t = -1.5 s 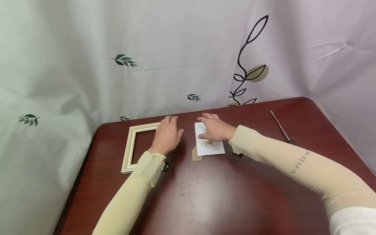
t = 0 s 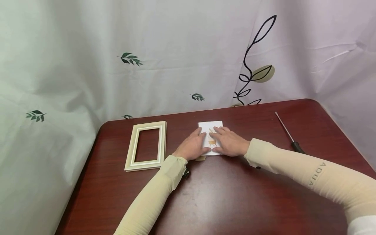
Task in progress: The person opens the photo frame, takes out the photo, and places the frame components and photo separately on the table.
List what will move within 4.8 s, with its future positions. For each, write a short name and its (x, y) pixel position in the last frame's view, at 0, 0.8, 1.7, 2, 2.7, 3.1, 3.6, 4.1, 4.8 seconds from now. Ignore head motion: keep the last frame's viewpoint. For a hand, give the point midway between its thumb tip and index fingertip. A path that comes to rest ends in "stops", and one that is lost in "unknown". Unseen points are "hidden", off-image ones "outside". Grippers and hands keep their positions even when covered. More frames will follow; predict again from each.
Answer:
clear plastic sheet: hidden (213, 138) (216, 137) (217, 137) (227, 136) (237, 135) (248, 133) (256, 132) (257, 132)
right hand: (210, 142) (213, 142) (218, 141) (220, 141) (230, 139) (238, 139) (250, 138) (259, 137) (258, 134)

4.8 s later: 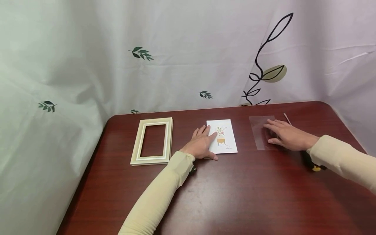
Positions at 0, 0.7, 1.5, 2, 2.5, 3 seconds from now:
white photo with plant print: (222, 136) (223, 136) (225, 136) (227, 136) (230, 135) hidden
brown cardboard backing board: hidden (208, 124) (209, 143) (209, 137) (206, 136) (203, 135)
left hand: (216, 146) (218, 144) (212, 140) (208, 142) unknown
right hand: (266, 135) (226, 139) (221, 137) (224, 136) (227, 137) unknown

